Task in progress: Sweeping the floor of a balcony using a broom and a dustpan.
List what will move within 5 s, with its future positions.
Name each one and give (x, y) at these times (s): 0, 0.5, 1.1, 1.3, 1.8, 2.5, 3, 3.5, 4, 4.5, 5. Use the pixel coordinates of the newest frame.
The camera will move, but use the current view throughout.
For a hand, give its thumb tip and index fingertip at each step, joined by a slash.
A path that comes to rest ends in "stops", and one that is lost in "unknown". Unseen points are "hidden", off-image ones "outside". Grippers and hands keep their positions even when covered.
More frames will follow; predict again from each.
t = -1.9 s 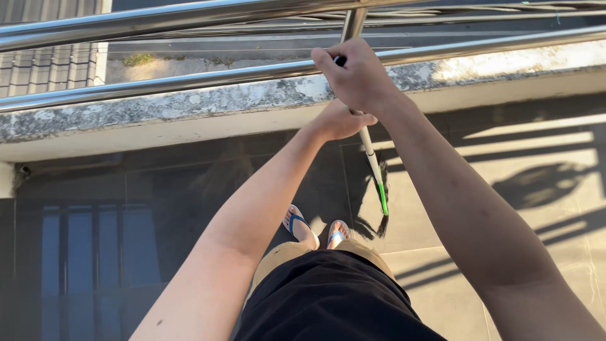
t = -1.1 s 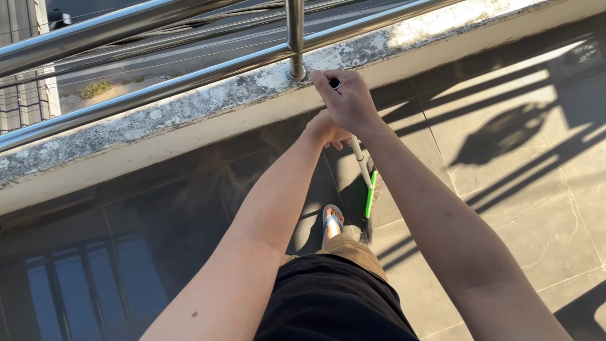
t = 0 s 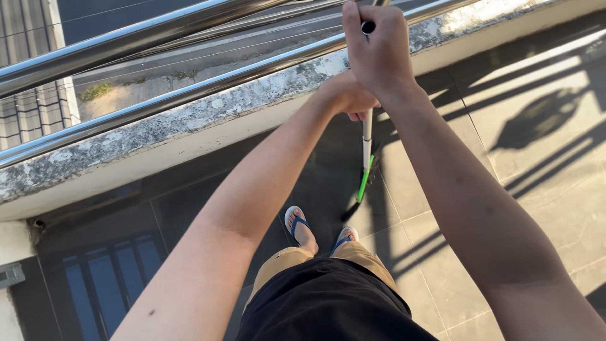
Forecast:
broom with green head and white handle: (367, 137) (373, 181) (378, 107) (401, 87) (416, 101) (334, 202) (299, 102) (283, 25) (310, 88) outside (308, 107)
left hand: (380, 101)/(378, 104) (372, 133)/(378, 123) (380, 67)/(365, 64) (408, 34)/(396, 41) (417, 17)/(402, 38) (323, 191)/(319, 203) (290, 108)/(288, 120) (280, 48)/(273, 63) (304, 104)/(301, 117) (292, 15)/(282, 25) (310, 125)/(305, 132)
right hand: (348, 5)/(354, 37) (351, 54)/(350, 76) outside outside outside (319, 173)/(344, 182) (275, 62)/(304, 77) outside (289, 41)/(319, 58) outside (284, 62)/(310, 70)

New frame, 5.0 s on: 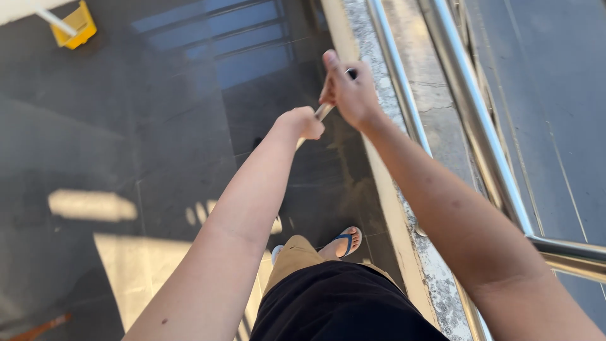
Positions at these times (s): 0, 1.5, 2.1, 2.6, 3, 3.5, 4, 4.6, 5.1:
broom with green head and white handle: (320, 114) (330, 8) (382, 58) (325, 28) outside outside (381, 62) (395, 64) (436, 154)
left hand: (317, 132)/(315, 131) (337, 29)/(323, 29) (382, 85)/(378, 85) (366, 51)/(364, 49) outside outside (375, 88)/(375, 86) (383, 81)/(379, 76) (422, 169)/(418, 162)
right hand: (331, 51)/(335, 91) outside outside/(392, 21) outside outside outside (426, 3)/(394, 28) (436, 19)/(416, 35) (521, 122)/(466, 141)

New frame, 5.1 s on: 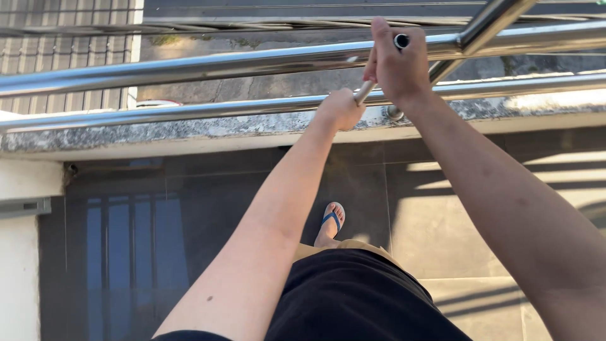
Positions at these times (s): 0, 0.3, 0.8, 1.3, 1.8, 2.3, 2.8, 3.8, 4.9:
broom with green head and white handle: (362, 94) (394, 90) (242, 135) (223, 190) (345, 96) (220, 108) (115, 138) (292, 118) (181, 241)
left hand: (361, 106)/(351, 107) (387, 103)/(376, 105) (248, 145)/(244, 142) (234, 192)/(228, 190) (343, 114)/(336, 111) (230, 128)/(223, 119) (137, 150)/(136, 147) (291, 133)/(289, 128) (195, 236)/(191, 229)
right hand: (378, 15)/(375, 68) (431, 6)/(433, 56) (218, 78)/(243, 115) (189, 165)/(213, 189) (346, 22)/(360, 67) (193, 36)/(215, 75) (59, 97)/(83, 125) (291, 60)/(295, 101) (133, 232)/(159, 250)

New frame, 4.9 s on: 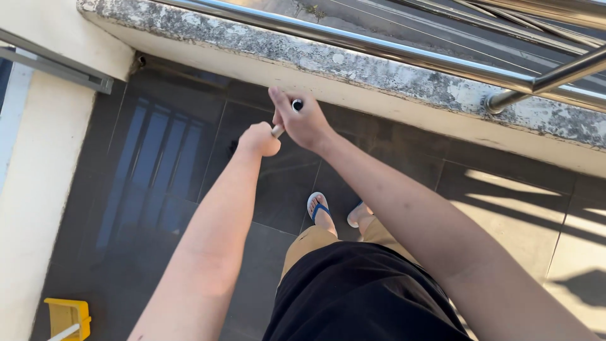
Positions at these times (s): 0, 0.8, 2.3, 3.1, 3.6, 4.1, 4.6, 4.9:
broom with green head and white handle: (276, 132) (422, 80) (519, 106) outside outside outside outside outside
left hand: (274, 141)/(269, 135) (437, 59)/(425, 52) (519, 103)/(509, 101) outside outside outside outside outside
right hand: (274, 87)/(280, 118) outside outside outside outside unknown

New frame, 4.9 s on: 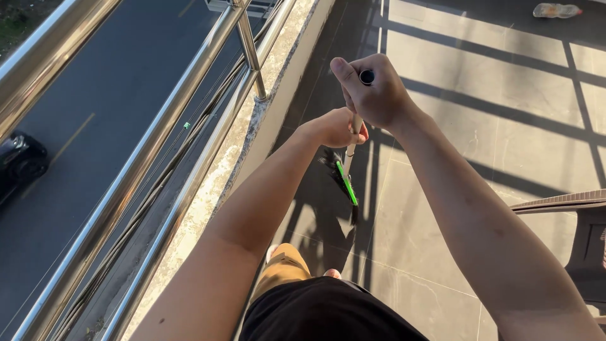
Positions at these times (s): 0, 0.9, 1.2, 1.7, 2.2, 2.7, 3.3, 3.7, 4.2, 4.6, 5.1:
broom with green head and white handle: (349, 153) outside outside outside outside outside outside outside outside outside outside
left hand: (363, 140)/(363, 138) outside outside outside outside outside outside outside outside outside outside
right hand: (336, 58)/(355, 102) outside outside outside outside outside outside outside outside outside outside

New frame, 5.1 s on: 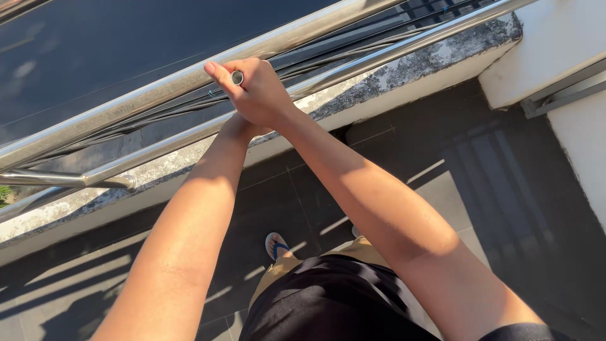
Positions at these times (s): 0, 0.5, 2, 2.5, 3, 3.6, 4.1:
broom with green head and white handle: (238, 79) (159, 214) (14, 244) outside outside (146, 236) (223, 216)
left hand: (284, 113)/(287, 94) (164, 188)/(163, 177) (28, 209)/(38, 200) outside outside (161, 190)/(164, 198) (239, 182)/(247, 175)
right hand: (205, 67)/(218, 83) (20, 168)/(64, 178) outside outside outside (9, 153)/(41, 151) (124, 183)/(156, 196)

